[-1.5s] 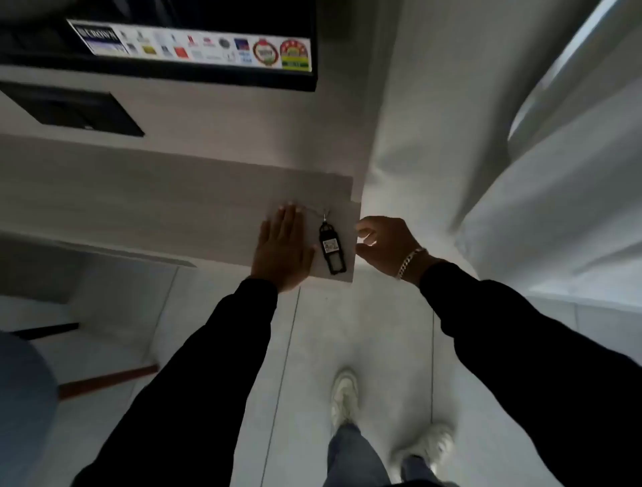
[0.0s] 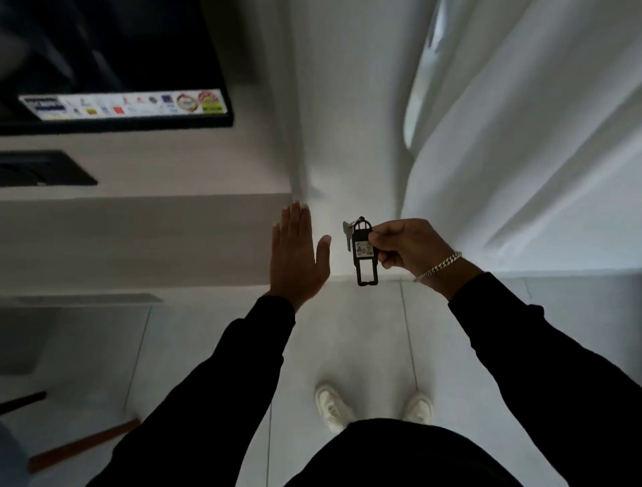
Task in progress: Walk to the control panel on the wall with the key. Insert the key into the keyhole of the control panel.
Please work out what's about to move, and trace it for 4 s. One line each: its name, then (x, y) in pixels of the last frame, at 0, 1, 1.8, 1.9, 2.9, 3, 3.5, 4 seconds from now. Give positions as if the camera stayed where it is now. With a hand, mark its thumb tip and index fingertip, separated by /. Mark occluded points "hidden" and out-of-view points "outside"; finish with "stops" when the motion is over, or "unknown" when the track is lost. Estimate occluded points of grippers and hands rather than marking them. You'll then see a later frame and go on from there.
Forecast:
key with black numbered fob: (364, 249) outside outside outside outside outside outside outside
left hand: (323, 238)/(301, 206) outside outside outside outside outside outside outside
right hand: (370, 241)/(366, 242) outside outside outside outside outside outside outside

